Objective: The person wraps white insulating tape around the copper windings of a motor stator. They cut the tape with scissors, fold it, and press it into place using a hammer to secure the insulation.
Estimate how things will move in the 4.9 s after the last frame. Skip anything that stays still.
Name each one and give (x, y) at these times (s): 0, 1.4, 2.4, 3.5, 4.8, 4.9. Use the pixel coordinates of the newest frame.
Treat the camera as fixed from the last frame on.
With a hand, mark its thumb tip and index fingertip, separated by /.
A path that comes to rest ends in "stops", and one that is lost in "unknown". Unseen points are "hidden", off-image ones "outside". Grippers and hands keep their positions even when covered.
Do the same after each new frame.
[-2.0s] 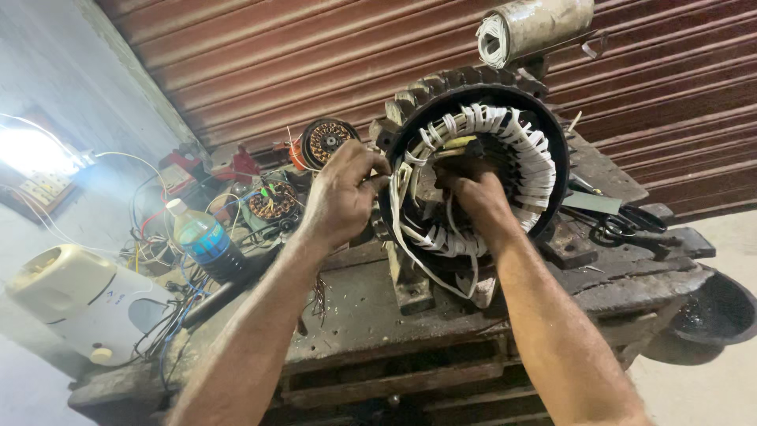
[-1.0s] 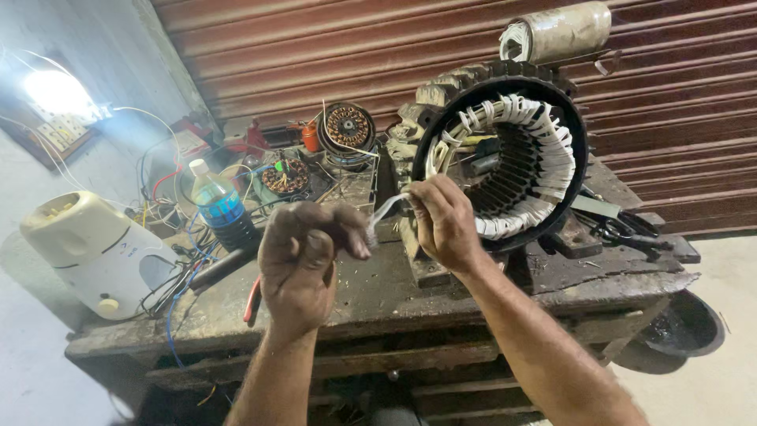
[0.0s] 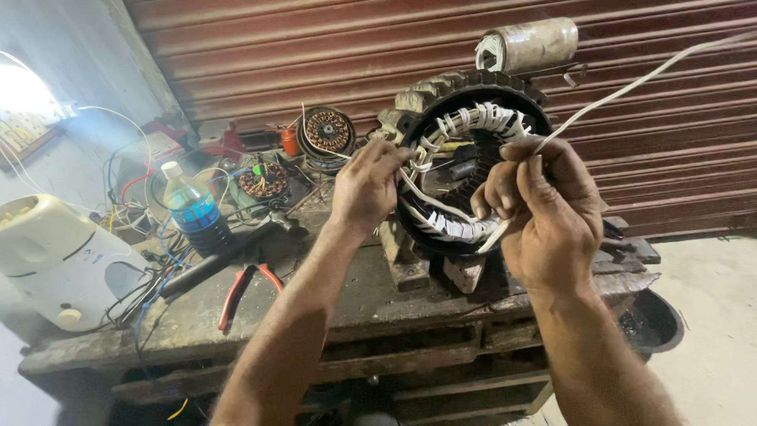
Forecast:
white insulating tape strip: (444, 206) (436, 257) (450, 266) (470, 256) (450, 235) (442, 237)
bent white lacing wire: (639, 80) (582, 279) (619, 325) (473, 289) (475, 203) (469, 190)
left hand: (395, 164)/(410, 158) (421, 160)/(416, 137) (409, 174)/(396, 134) (436, 263)/(450, 246) (424, 208)/(410, 142) (427, 206)/(408, 133)
right hand: (541, 161)/(510, 164) (494, 363)/(470, 364) (533, 387)/(514, 381) (510, 334)/(493, 334) (490, 247)/(493, 229) (481, 228)/(482, 212)

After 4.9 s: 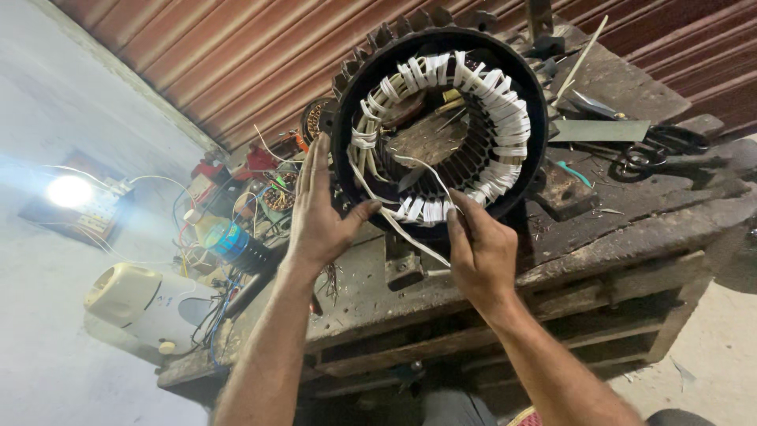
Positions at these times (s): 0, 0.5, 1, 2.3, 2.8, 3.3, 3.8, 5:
white insulating tape strip: (408, 235) (382, 218) (405, 235) (334, 203) (323, 187) (355, 191) (372, 239) (412, 216)
bent white lacing wire: (428, 169) (395, 169) hidden (274, 205) (400, 128) (435, 34) (433, 168) (415, 255)
left hand: (379, 205)/(319, 135) (373, 211)/(331, 137) (362, 211)/(329, 136) (270, 234)/(272, 224) (200, 286)/(195, 257) (361, 190)/(343, 169) (349, 220)/(327, 177) (380, 260)/(381, 258)
right hand: (454, 212)/(453, 191) (411, 198)/(409, 177) (431, 161)/(416, 143) (380, 181)/(388, 154) (335, 159)/(354, 188) (395, 173)/(417, 223) (424, 242)/(428, 291) (464, 263)/(455, 254)

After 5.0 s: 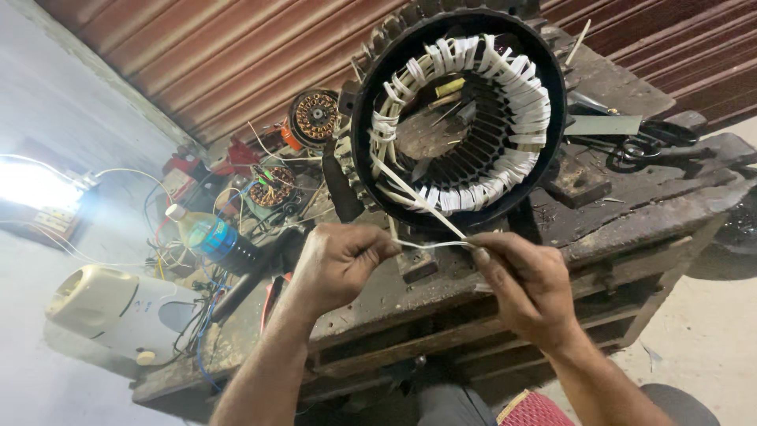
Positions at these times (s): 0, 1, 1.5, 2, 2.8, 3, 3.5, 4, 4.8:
white insulating tape strip: (426, 205) (421, 207) (415, 213) (403, 211) (404, 207) (405, 204) (409, 197) (411, 198) (404, 198)
bent white lacing wire: (431, 245) (448, 149) (435, 155) (424, 160) (425, 155) (420, 156) (436, 143) (437, 145) (443, 138)
left hand: (395, 251)/(394, 249) (373, 193)/(385, 180) (368, 197)/(381, 184) (363, 200)/(375, 186) stops
right hand: (481, 252)/(470, 242) (474, 172)/(472, 157) (454, 193)/(451, 166) (440, 208)/(441, 176) (444, 207)/(448, 171) (436, 209)/(439, 173) (453, 183)/(454, 148) (454, 185)/(453, 150) (460, 157)/(453, 133)

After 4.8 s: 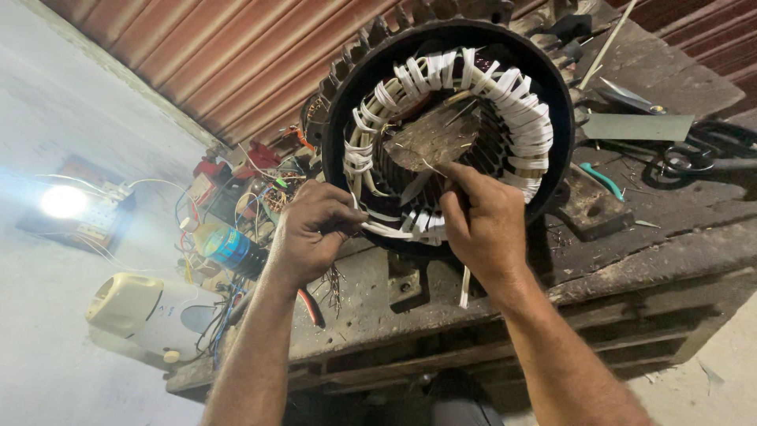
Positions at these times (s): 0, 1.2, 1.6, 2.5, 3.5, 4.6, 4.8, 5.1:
white insulating tape strip: (388, 231) (390, 228) (404, 209) (383, 203) (362, 184) (409, 223) (420, 192) (427, 258)
bent white lacing wire: (431, 166) hidden hidden hidden (183, 335) (233, 323) (301, 279) (303, 270)
left hand: (347, 229)/(359, 219) (349, 230)/(363, 218) (349, 230)/(352, 221) (300, 257)/(297, 255) (163, 360)/(152, 354) (245, 381)/(251, 379) (337, 304)/(340, 294) (346, 302)/(338, 285)
right hand: (450, 186)/(442, 159) (426, 183)/(419, 163) (419, 187)/(417, 168) (400, 192)/(386, 173) (352, 193)/(343, 187) (413, 248)/(405, 227) (429, 184)/(416, 159) outside

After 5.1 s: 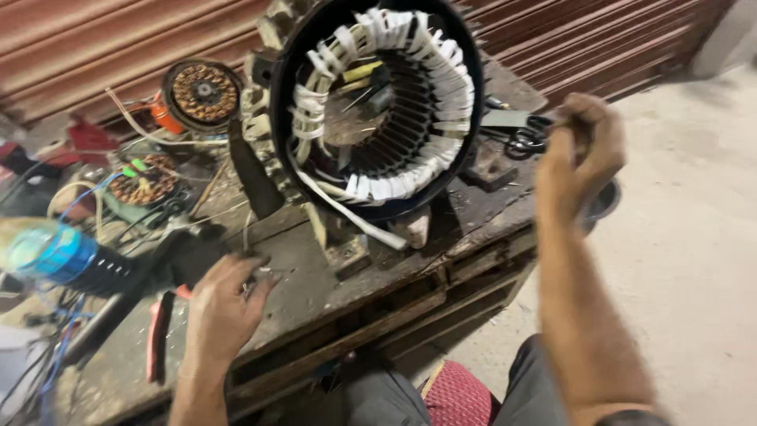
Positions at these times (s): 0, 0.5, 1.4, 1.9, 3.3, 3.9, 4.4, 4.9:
white insulating tape strip: (355, 220) (358, 235) (354, 235) (373, 234) (354, 200) (363, 216) (358, 221) (377, 259)
black-handled scissors: (525, 135) (523, 121) (572, 161) (460, 279) (405, 284) (407, 280) (433, 291) (517, 179)
left hand: (276, 279)/(262, 263) (366, 152)/(360, 157) (404, 142)/(418, 120) (411, 160)/(428, 145) (349, 239)/(342, 215) (365, 240)/(358, 202) (357, 243)/(357, 206) (384, 352)/(394, 331)
right hand: (565, 129)/(571, 106) (516, 126)/(532, 115) (597, 199)/(603, 176) (487, 338)/(465, 326) (418, 347)/(427, 324) (411, 335)/(434, 298) (437, 340)/(458, 310) (525, 207)/(535, 197)

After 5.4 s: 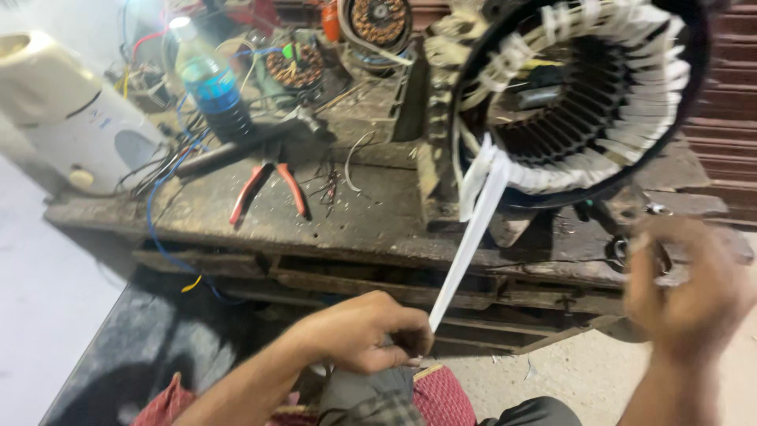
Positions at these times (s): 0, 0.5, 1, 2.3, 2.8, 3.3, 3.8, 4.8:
white insulating tape strip: (466, 246) (478, 227) (512, 266) (534, 225) (537, 221) (516, 226) (510, 232) (507, 228)
bent white lacing wire: (349, 160) (349, 160) hidden (455, 308) (469, 310) (447, 331) (432, 352) (433, 374)
left hand: (407, 358)/(426, 349) (355, 200)/(352, 188) (364, 128)/(358, 127) (477, 278)/(474, 274) (489, 269)/(489, 258) (502, 286)/(500, 282) (502, 298)/(501, 295) (483, 299)/(493, 288)
right hand: (651, 241)/(645, 236) (442, 328)/(430, 313) (511, 393)/(515, 370) (486, 288)/(495, 269) (540, 275)/(546, 263) (522, 285)/(519, 266) (515, 294)/(509, 281) (517, 283)/(510, 275)

